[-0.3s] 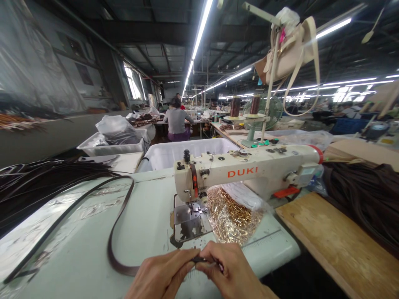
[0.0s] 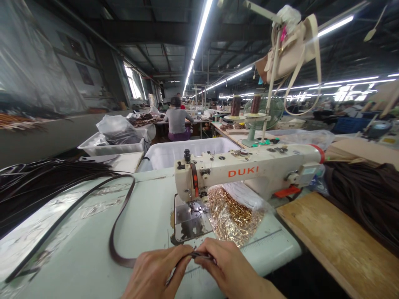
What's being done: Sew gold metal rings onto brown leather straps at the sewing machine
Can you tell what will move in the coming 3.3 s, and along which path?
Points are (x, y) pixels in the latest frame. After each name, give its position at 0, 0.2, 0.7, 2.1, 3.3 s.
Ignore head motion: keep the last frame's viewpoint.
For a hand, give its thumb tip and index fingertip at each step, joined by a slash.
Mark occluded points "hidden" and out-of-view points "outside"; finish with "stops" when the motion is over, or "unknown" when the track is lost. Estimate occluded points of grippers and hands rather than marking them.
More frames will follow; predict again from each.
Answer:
brown leather strap: (123, 204) (127, 200) (151, 176) (157, 163) (157, 165)
left hand: (188, 260)/(193, 261) (188, 243)/(194, 247) (186, 224)/(188, 228) (184, 215)/(192, 211) (181, 216)/(190, 211)
right hand: (197, 262)/(198, 264) (198, 248)/(201, 254) (197, 229)/(193, 232) (200, 219)/(197, 219) (194, 221)/(195, 219)

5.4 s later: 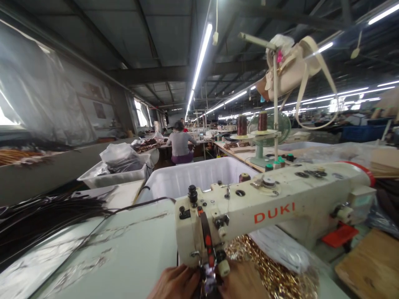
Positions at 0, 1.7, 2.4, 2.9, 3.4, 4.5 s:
brown leather strap: (140, 204) (160, 217) (164, 229) (166, 230) (167, 230) (152, 266)
left hand: (198, 284)/(202, 278) (191, 277)/(196, 278) (194, 279)/(198, 274) (192, 275)/(192, 273) (192, 273)/(192, 272) outside
right hand: (224, 273)/(217, 275) (216, 270)/(217, 267) (214, 272)/(217, 273) (219, 270)/(216, 270) (219, 268)/(218, 272) (211, 283)/(216, 266)

